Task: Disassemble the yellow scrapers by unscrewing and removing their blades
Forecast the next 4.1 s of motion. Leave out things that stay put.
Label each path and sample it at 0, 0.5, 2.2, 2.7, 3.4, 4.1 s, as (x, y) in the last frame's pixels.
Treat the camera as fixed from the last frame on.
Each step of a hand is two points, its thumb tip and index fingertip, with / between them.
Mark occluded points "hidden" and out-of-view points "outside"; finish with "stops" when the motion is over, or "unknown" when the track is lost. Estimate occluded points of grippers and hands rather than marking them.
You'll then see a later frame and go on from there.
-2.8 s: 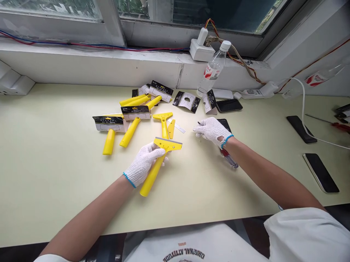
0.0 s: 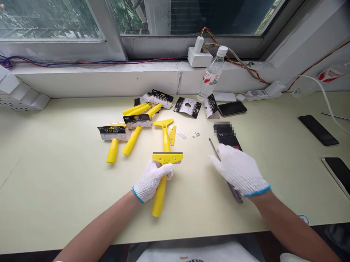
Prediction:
yellow scraper: (163, 180) (160, 178) (161, 169) (160, 175) stops
red-handled screwdriver: (230, 183) (240, 177) (218, 182) (224, 179) (217, 175) (220, 176)
metal scraper blade: (168, 153) (163, 151) (165, 159) (165, 158) (161, 155) (164, 157)
left hand: (174, 168)/(168, 177) (173, 161)/(176, 163) (164, 163)/(167, 157) (170, 165)/(169, 165) (167, 163)/(167, 163) (167, 166)/(169, 159)
right hand: (214, 157)/(220, 159) (240, 184)/(237, 181) (219, 178)/(227, 187) (246, 174)/(247, 175) (240, 168)/(227, 176) (233, 171)/(231, 178)

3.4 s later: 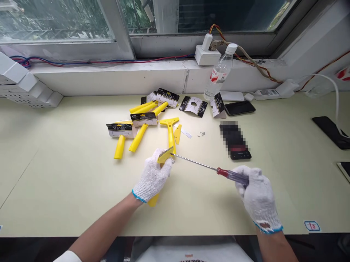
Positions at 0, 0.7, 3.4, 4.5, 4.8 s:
yellow scraper: (161, 169) (163, 169) (163, 172) (169, 177) (170, 185)
red-handled screwdriver: (223, 172) (224, 172) (222, 174) (224, 176) (240, 173)
metal scraper blade: (166, 152) (169, 154) (168, 151) (178, 158) (180, 157)
yellow blade clamp plate: (166, 156) (169, 158) (168, 156) (178, 162) (179, 162)
left hand: (172, 159)/(171, 160) (172, 162)/(174, 156) (175, 162)/(176, 154) (184, 169)/(184, 166) (186, 169)/(187, 177)
right hand: (246, 168)/(233, 175) (239, 171)/(236, 177) (238, 168)/(228, 170) (223, 178)/(217, 175) (237, 172)/(231, 169)

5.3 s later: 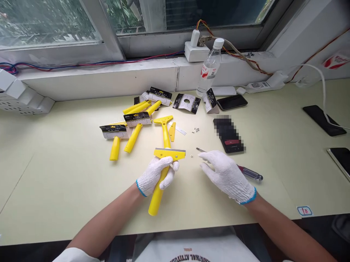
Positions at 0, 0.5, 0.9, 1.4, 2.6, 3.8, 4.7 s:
yellow scraper: (163, 178) (163, 177) (163, 177) (167, 177) (194, 129) (174, 161) (160, 167)
metal scraper blade: (171, 149) (170, 150) (169, 150) (174, 153) hidden (182, 156) (177, 126)
yellow blade clamp plate: (170, 154) (170, 155) (169, 154) (174, 157) hidden (180, 162) (168, 148)
small silver screw: (191, 156) (188, 151) (183, 147) hidden hidden hidden hidden
left hand: (174, 156)/(174, 168) (173, 157)/(175, 170) (173, 157)/(175, 167) (180, 162)/(180, 169) (190, 127)/(193, 125) (180, 170)/(181, 169) (170, 154)/(171, 155)
right hand: (204, 161)/(198, 156) (192, 150)/(192, 155) (189, 148)/(188, 152) (197, 136)/(193, 138) (202, 144)/(203, 146) (188, 161)/(187, 165) (179, 131)/(186, 137)

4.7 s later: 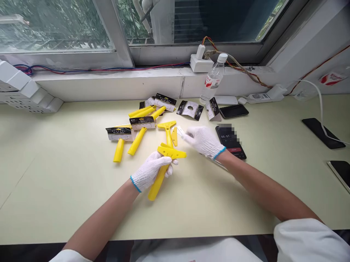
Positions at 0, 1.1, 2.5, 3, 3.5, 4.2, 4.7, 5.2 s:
yellow scraper: (163, 171) (158, 176) (164, 140) (167, 139) stops
yellow blade clamp plate: (172, 153) (173, 163) (178, 134) stops
yellow scraper: (139, 138) (139, 138) (139, 138) (130, 134) (121, 129) (180, 160) (191, 172) (189, 185)
black and white packaging card: (142, 123) (142, 123) (142, 123) (146, 123) (143, 122) (185, 159) (195, 174) (193, 185)
yellow scraper with card sleeve: (120, 142) (120, 142) (120, 142) (120, 142) (114, 144) (118, 142) stops
left hand: (174, 159)/(174, 160) (171, 171)/(168, 178) (169, 126)/(165, 127) (148, 128)/(141, 127) (143, 133)/(137, 134) (171, 160)/(172, 162) (182, 179)/(182, 180) (190, 197)/(187, 159)
right hand: (183, 137)/(188, 143) (180, 159)/(186, 166) (175, 172)/(175, 164) (174, 174)/(173, 163) (174, 174)/(172, 163) (195, 156)/(191, 151) (200, 170)/(190, 170) (189, 189)/(192, 183)

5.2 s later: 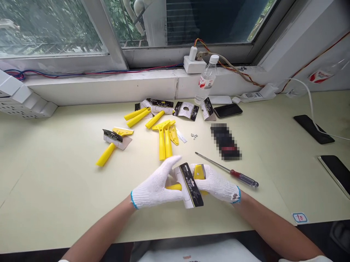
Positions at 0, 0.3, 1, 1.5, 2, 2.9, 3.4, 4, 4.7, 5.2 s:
red-handled screwdriver: (235, 173) (235, 173) (235, 173) (235, 173) (236, 174) (237, 174) (243, 174) (255, 175) (250, 173) (247, 175)
yellow scraper: (184, 186) (200, 183) (214, 160) (236, 140) (198, 170) (171, 183) (167, 187) (165, 195) (173, 182) (173, 186)
black and white packaging card: (189, 186) (186, 193) (202, 170) (188, 115) (186, 110) stops
left hand: (187, 197)/(183, 160) (177, 188)/(175, 187) (191, 161)/(196, 152) (185, 112)/(182, 113) (208, 164)/(208, 152) (176, 167)/(181, 169) (174, 166)/(181, 171) (165, 183)/(189, 174) (182, 164)/(186, 165) (180, 165)/(185, 161)
right hand: (185, 189)/(188, 183) (210, 177)/(211, 173) (226, 153)/(224, 153) (252, 139)/(251, 137) (214, 164)/(204, 157) (240, 180)/(240, 177) unknown

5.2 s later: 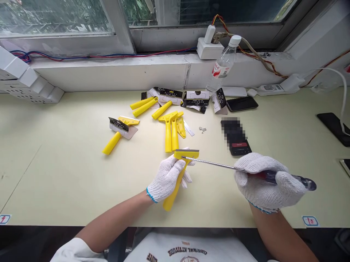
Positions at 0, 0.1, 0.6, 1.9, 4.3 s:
red-handled screwdriver: (261, 174) (261, 174) (255, 174) (238, 154) (237, 161)
yellow scraper: (178, 178) (178, 178) (176, 177) (171, 163) (170, 176)
left hand: (188, 158)/(192, 155) (187, 158)/(192, 154) (185, 156)/(190, 160) (180, 144)/(182, 146) (181, 157)/(183, 160)
right hand: (276, 173)/(251, 173) (276, 172)/(250, 173) (274, 179)/(248, 169) (260, 153)/(256, 153) (261, 162)/(254, 161)

